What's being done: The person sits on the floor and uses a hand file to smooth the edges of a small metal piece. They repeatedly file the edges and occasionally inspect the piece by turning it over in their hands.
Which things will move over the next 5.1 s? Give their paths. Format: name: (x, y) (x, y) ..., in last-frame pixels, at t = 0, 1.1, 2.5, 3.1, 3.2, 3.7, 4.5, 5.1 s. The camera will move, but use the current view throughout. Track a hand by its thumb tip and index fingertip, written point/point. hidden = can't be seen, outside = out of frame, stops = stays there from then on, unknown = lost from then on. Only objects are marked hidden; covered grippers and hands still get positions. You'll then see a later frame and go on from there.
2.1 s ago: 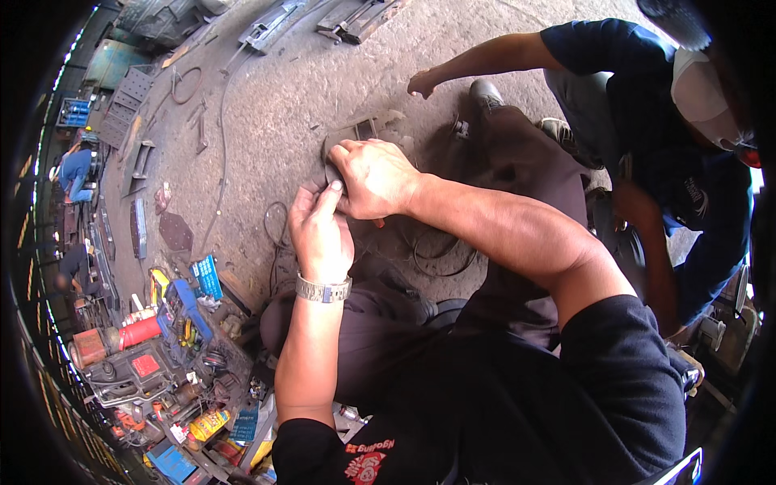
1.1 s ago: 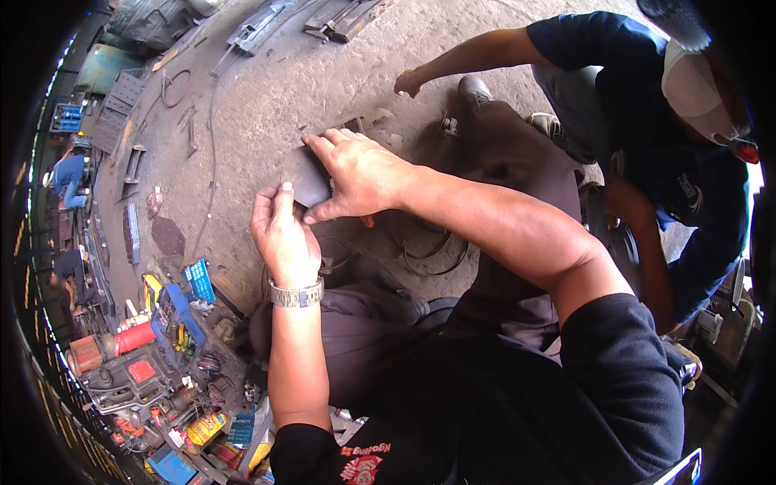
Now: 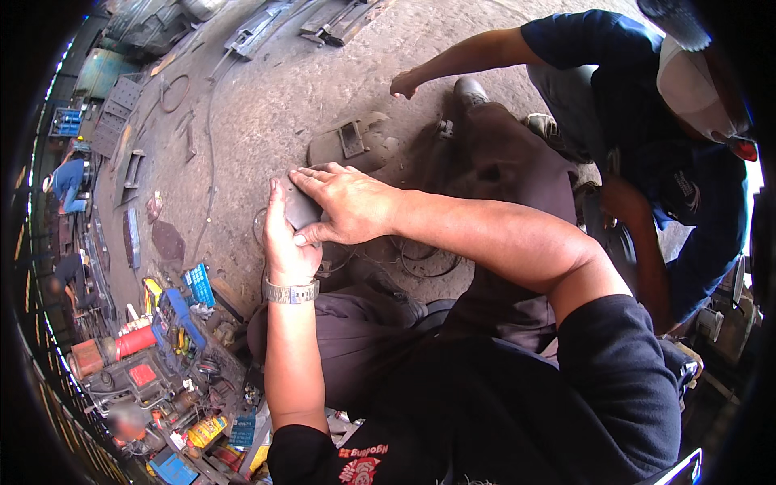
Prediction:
small flat gray metal plate: (299, 207) (288, 205) (245, 213) (381, 216) (377, 217) (374, 223) (351, 214) (335, 208)
left hand: (268, 183)/(301, 167) (260, 188)/(281, 166) (226, 193)/(233, 190) (396, 226)/(368, 198) (393, 229)/(368, 200) (392, 233)/(369, 209) (366, 212)/(350, 191) (350, 236)/(338, 203)
right hand: (305, 244)/(298, 169) (295, 250)/(316, 215) (331, 169)/(339, 159) (334, 183)/(328, 179) (332, 188)/(327, 184) (334, 192)/(319, 179) (307, 205)/(276, 186) (258, 341)/(225, 340)

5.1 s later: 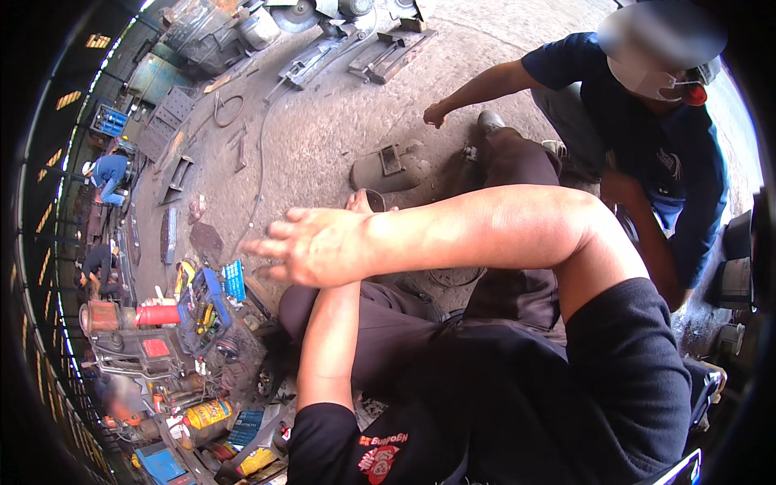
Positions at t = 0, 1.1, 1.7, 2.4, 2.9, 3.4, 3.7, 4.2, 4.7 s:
small flat gray metal plate: (375, 201) (329, 189) (338, 185) (339, 187) (342, 188) (340, 191) (341, 192) (359, 195) (318, 193)
left hand: (386, 226)/(378, 197) (340, 179)/(343, 179) (342, 175)/(339, 168) (349, 180)/(339, 172) (353, 180)/(342, 171) (347, 184)/(340, 174) (349, 185)/(342, 175) (373, 186)/(359, 188) (305, 176)/(317, 173)
right hand: (299, 271)/(268, 269) (361, 91)/(352, 53) (364, 109)/(365, 74) (364, 110)/(369, 72) (365, 107)/(369, 70) (414, 54)/(405, 64) (421, 52)/(404, 67) (330, 180)/(344, 184) (331, 175)/(335, 157)

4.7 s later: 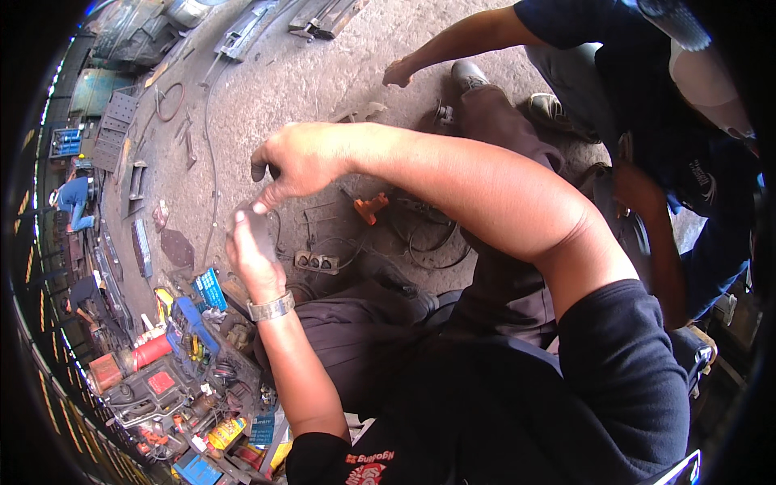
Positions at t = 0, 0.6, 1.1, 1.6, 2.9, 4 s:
small flat gray metal plate: (259, 229) (258, 238) (253, 238) (264, 232) (275, 228) (278, 228)
left hand: (238, 215)/(252, 201) (228, 225)/(246, 203) (225, 230)/(244, 200) (244, 225)/(256, 196) (261, 218)/(265, 195) (253, 211)/(259, 188)
right hand: (264, 219)/(268, 179) (282, 284)/(264, 207) (278, 283)/(265, 204) (294, 284)/(268, 201) (301, 282)/(281, 201) (304, 274)/(282, 201)

